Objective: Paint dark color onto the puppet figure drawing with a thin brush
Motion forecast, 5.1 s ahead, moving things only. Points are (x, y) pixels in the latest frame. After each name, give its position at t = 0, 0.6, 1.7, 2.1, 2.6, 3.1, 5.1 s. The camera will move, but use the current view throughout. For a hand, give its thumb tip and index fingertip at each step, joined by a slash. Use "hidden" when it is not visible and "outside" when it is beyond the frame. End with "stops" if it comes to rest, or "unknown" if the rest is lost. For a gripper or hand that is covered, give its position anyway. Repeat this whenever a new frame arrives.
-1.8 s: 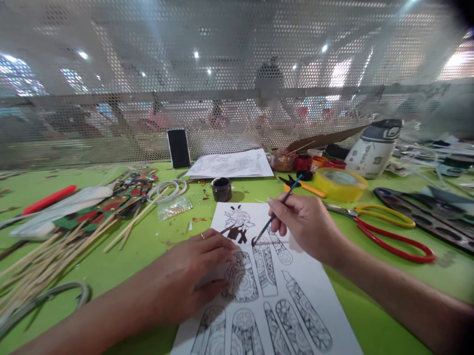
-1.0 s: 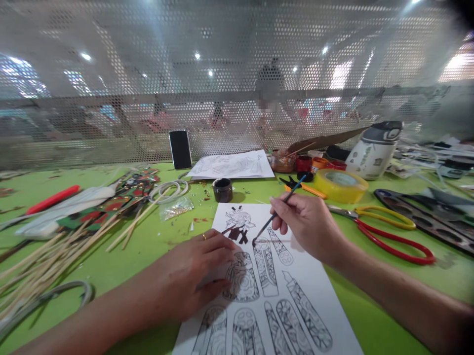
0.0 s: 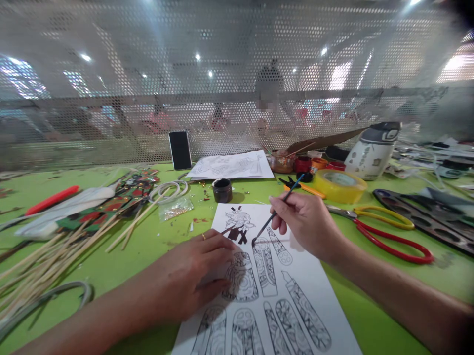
thin blue paintbrush: (278, 209) (278, 209) (279, 200) (281, 198) (242, 170) (235, 177) (235, 177)
black smartphone: (180, 150) (180, 150) (180, 150) (180, 150) (180, 150) (180, 150) (165, 146)
left hand: (228, 280)/(245, 266) (228, 280)/(245, 266) (233, 274)/(239, 264) (232, 269)/(232, 271) (229, 267)/(229, 271) (225, 270)/(228, 276) (175, 151)/(177, 154)
right hand: (269, 200)/(275, 220) (268, 200)/(275, 220) (276, 206)/(267, 206) (271, 202)/(262, 203) (228, 173)/(230, 171) (276, 206)/(276, 213) (278, 226)/(271, 219)

